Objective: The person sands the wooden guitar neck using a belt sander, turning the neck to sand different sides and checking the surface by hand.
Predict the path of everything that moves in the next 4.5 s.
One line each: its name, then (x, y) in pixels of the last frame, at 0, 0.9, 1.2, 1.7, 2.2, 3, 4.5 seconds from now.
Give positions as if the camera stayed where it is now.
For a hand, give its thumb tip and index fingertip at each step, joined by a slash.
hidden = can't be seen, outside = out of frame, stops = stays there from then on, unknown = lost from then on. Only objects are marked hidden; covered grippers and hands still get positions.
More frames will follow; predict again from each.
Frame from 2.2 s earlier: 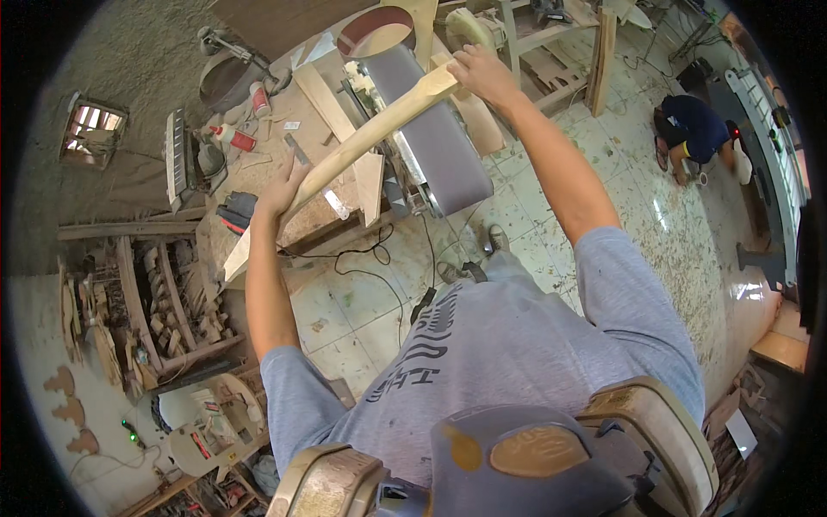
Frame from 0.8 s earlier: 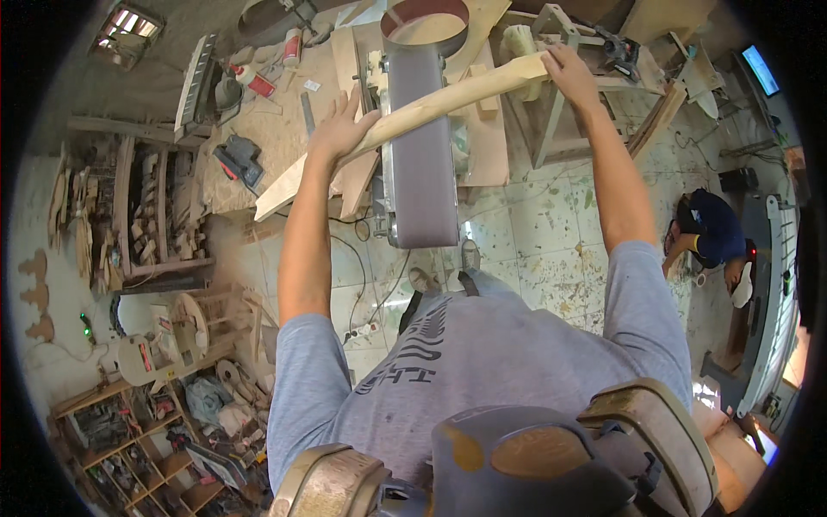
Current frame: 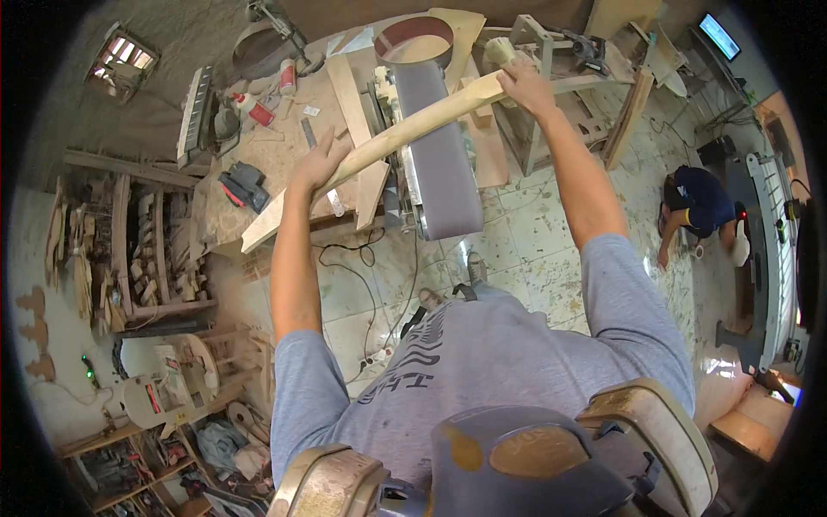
wooden guitar neck: (377, 146) (335, 193) (308, 237) (319, 202) (383, 162) (470, 212) (282, 261)
left hand: (347, 147)/(331, 125) (337, 215)/(328, 179) (302, 264)/(303, 224) (334, 238)/(343, 221) (391, 173)/(426, 183) (341, 54)/(417, 50) (323, 177)/(362, 184)
right hand: (501, 75)/(504, 70) (440, 101)/(443, 90) (411, 111)/(411, 89) (495, 172)/(479, 157) (466, 304)/(460, 259) (527, 329)/(494, 288) (483, 441)/(341, 389)

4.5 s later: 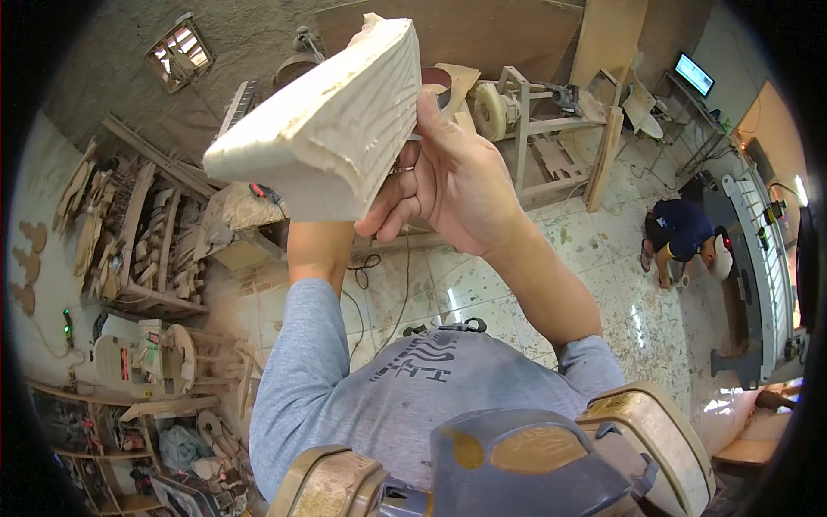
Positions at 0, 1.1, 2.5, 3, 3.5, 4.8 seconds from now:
wooden guitar neck: (333, 114) (319, 122) (407, 128) (461, 97) (484, 93) (457, 139)
left hand: (356, 112)/(378, 124) (352, 142)/(377, 151) (380, 19)/(413, 23) (358, 19)/(397, 6) (359, 9)/outside (367, 92)/(363, 83)
right hand: (435, 91)/(361, 124) (431, 92)/(354, 125) (453, 51)/(404, 74) (520, 57)/(447, 55) (589, 68)/(486, 38) (572, 191)/(550, 161)

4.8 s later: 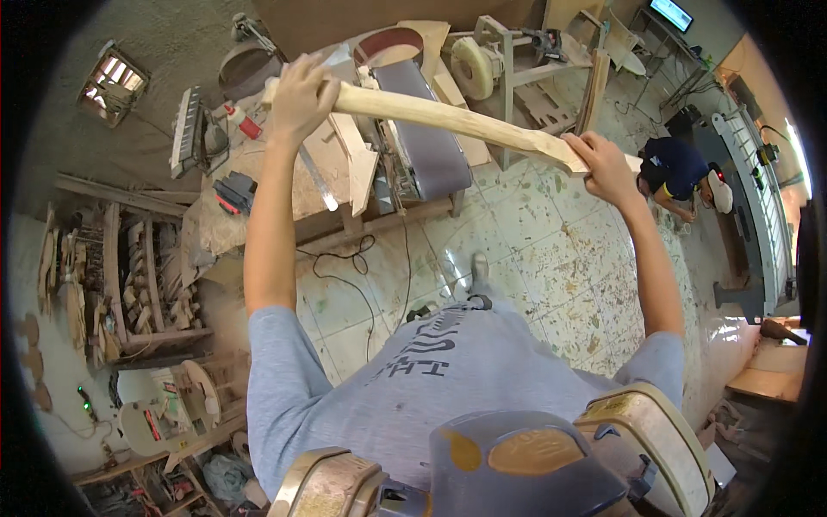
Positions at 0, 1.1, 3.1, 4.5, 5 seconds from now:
wooden guitar neck: (459, 121) (414, 106) (407, 108) (449, 85) (417, 102)
left hand: (336, 79)/(328, 68) (303, 153)/(301, 153) (317, 170)/(306, 164) (403, 141)/(370, 115) (353, 169)/(330, 155)
right hand: (590, 167)/(566, 136) (491, 70)/(473, 55) (473, 60)/(460, 46) (513, 43)/(494, 29) (480, 55)/(464, 40)

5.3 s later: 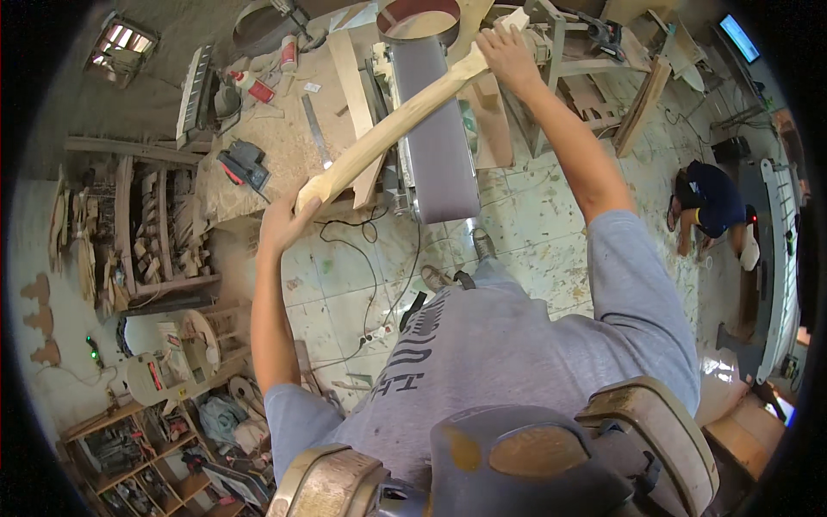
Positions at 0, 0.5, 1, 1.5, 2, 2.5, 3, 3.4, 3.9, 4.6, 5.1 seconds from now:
wooden guitar neck: (410, 114) (401, 132) (389, 141) (436, 107) (488, 72) (460, 82) (418, 113) (395, 138) (405, 136) (456, 108) (475, 91)
left hand: (318, 199)/(304, 178) (311, 220)/(297, 198) (297, 239)/(284, 210) (343, 192)/(318, 164) (433, 132)/(392, 99) (393, 162)/(355, 133) (333, 210)/(303, 177) (309, 240)/(285, 202) (321, 235)/(292, 199) (359, 174)/(335, 144) (364, 135)/(353, 117)
right hand: (492, 51)/(479, 32) (491, 65)/(478, 44) (472, 75)/(458, 53) (523, 52)/(507, 31) (568, 26)/(548, 6) (533, 27)/(515, 8) (493, 50)/(483, 32) (475, 71)/(465, 50) (491, 70)/(481, 49) (555, 66)/(545, 45) (574, 58)/(556, 36)

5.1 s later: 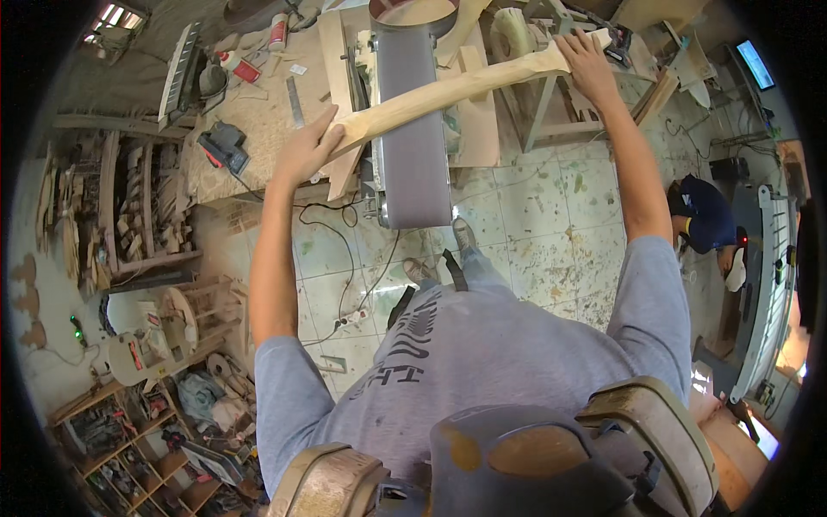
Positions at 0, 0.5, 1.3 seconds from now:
wooden guitar neck: (463, 87) (423, 98) (437, 88)
left hand: (340, 128)/(332, 106) (281, 135)/(281, 133) (299, 127)/(296, 116)
right hand: (576, 60)/(559, 35) (536, 67)/(528, 46) (544, 58)/(537, 38)

